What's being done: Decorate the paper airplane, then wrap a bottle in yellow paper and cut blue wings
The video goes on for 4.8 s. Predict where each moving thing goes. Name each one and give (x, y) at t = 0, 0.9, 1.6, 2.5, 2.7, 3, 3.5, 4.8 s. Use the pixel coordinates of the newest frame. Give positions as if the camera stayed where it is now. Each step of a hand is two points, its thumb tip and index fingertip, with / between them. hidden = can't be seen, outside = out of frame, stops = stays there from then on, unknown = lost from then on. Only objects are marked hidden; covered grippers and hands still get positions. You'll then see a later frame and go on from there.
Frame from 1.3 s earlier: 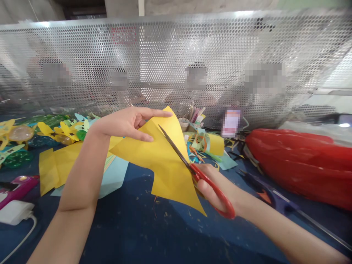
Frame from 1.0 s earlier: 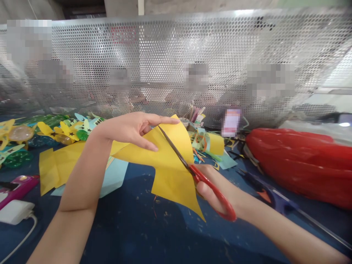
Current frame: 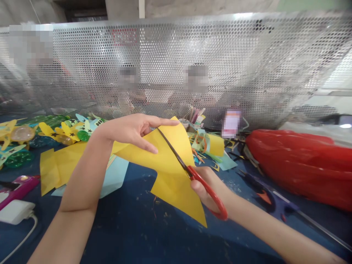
red-handled scissors: (195, 175) (195, 174) (195, 174) (210, 167) stops
yellow paper sheet: (165, 166) (167, 168) (165, 167) (137, 144) stops
yellow paper strip: hidden hidden hidden (115, 121) (139, 112) (179, 168) (164, 176) (173, 162)
left hand: (159, 153)/(181, 121) (161, 154)/(183, 122) (159, 151)/(179, 121) (121, 117)/(115, 113) (141, 105)/(142, 98) (171, 125)/(175, 115) (166, 146)/(164, 144) (159, 139)/(156, 137)
right hand: (190, 186)/(198, 186) (189, 181)/(198, 186) (187, 181)/(197, 185) (208, 163)/(215, 165) (202, 157)/(210, 157) (187, 155)/(189, 147) (172, 177)/(168, 174) (174, 171)/(169, 161)

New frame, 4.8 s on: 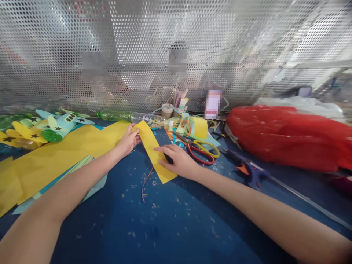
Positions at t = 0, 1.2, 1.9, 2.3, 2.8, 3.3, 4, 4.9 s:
yellow paper sheet: (110, 138) hidden (151, 154) (153, 154) (154, 144) (161, 154) (203, 184) (187, 165)
yellow paper strip: (155, 152) (188, 128) (195, 124) stops
clear plastic bottle with white cap: (150, 120) (150, 120) (150, 120) (157, 122) (140, 94) (147, 108) (164, 116) (161, 112)
right hand: (160, 160)/(154, 150) (180, 133)/(179, 130) (172, 146)/(167, 138) (171, 144)/(168, 138) (178, 132)/(174, 127) (182, 124)/(188, 115) (183, 122)/(178, 126) (180, 126)/(173, 115)

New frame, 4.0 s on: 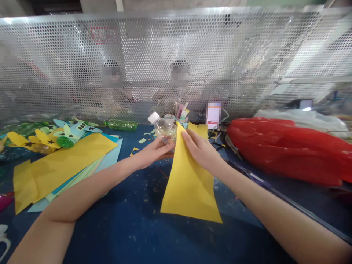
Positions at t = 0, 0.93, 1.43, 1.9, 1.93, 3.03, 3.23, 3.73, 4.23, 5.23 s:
yellow paper sheet: (190, 182) (176, 166) (177, 165) (179, 156) (180, 159) (174, 151) (175, 150) (175, 154) (176, 159) (173, 154)
clear plastic bottle with white cap: (164, 128) (163, 125) (167, 126) (176, 123) (178, 120) (181, 146) (181, 145) (177, 148) (175, 152) (170, 150)
left hand: (176, 142)/(176, 136) (163, 129)/(178, 136) (158, 120)/(172, 128) (169, 141)/(177, 135) (169, 141)/(177, 135) (171, 142)/(170, 145) (170, 140)/(169, 142) (170, 140)/(168, 145) (167, 144)/(168, 148) (185, 171)/(178, 143)
right hand: (182, 133)/(177, 136) (178, 137)/(173, 127) (179, 135)/(167, 146) (185, 131)/(171, 138) (185, 131)/(171, 137) (181, 135)/(173, 135) (182, 135)/(172, 136) (181, 140)/(169, 141) (178, 151)/(165, 144) (180, 147)/(179, 129)

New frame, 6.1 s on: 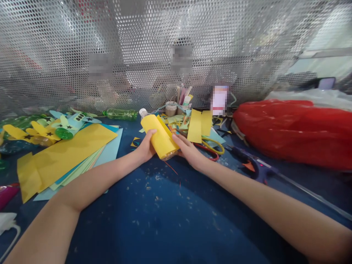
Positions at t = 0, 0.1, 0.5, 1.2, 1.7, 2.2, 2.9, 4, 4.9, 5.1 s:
yellow paper sheet: (161, 136) (159, 137) (158, 136) (158, 137) (158, 137) (158, 137) (160, 136) (159, 141) (165, 149) (165, 149)
clear plastic bottle with white cap: (159, 135) (158, 134) (157, 134) (157, 136) (157, 135) (156, 134) (157, 133) (153, 140) (161, 149) (161, 149)
left hand: (156, 130)/(162, 129) (157, 130)/(162, 130) (157, 130)/(161, 130) (153, 127)/(159, 129) (153, 127)/(160, 130) (158, 132)/(159, 128) (156, 127)/(156, 124) (142, 136)/(137, 126) (154, 148)/(156, 142) (154, 149)/(155, 143)
right hand: (172, 135)/(167, 136) (169, 138)/(165, 137) (168, 140)/(164, 135) (164, 153)/(163, 135) (164, 153)/(163, 135) (166, 143)/(162, 134) (167, 145)/(166, 131) (168, 145)/(162, 136) (174, 147)/(166, 133) (172, 143)/(166, 134)

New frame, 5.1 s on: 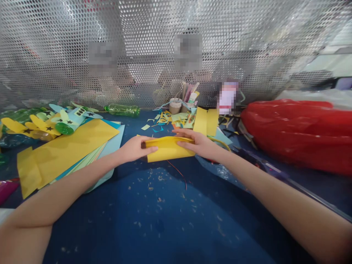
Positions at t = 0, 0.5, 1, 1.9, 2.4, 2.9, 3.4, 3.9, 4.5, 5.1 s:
yellow paper sheet: (169, 149) (170, 149) (169, 150) (170, 150) (170, 149) (169, 146) (164, 143) (163, 145) stops
blue hot glue gun: (264, 166) (264, 166) (264, 166) (264, 166) (265, 167) (243, 158) (209, 142) (197, 144) (207, 133) (198, 137)
left hand: (158, 149)/(159, 142) (156, 146)/(159, 143) (156, 146)/(162, 145) (158, 153)/(164, 141) (158, 152)/(161, 139) (158, 148)/(160, 138) (158, 145)/(158, 135) (160, 148)/(162, 136) stops
right hand: (177, 143)/(171, 133) (176, 140)/(174, 137) (176, 141)/(173, 140) (193, 146)/(186, 144) (255, 172)/(279, 194) unknown

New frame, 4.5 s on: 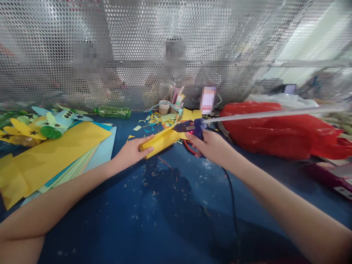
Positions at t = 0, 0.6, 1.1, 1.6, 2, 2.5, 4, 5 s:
yellow paper sheet: (159, 142) (158, 143) (159, 141) (161, 141) (156, 143) (152, 149) (155, 145) (160, 141)
clear plastic bottle with white cap: (156, 144) (156, 145) (156, 144) (157, 143) (154, 145) (151, 150) (153, 147) (156, 143)
blue hot glue gun: (191, 129) (184, 133) (189, 130) (193, 127) (185, 136) (166, 141) (173, 134) (187, 125)
right hand: (184, 135)/(190, 145) (176, 139)/(182, 148) (182, 136)/(187, 145) (187, 132)/(195, 144) (179, 142)/(187, 153) (160, 148)/(165, 157) (169, 140)/(177, 150) (182, 131)/(189, 141)

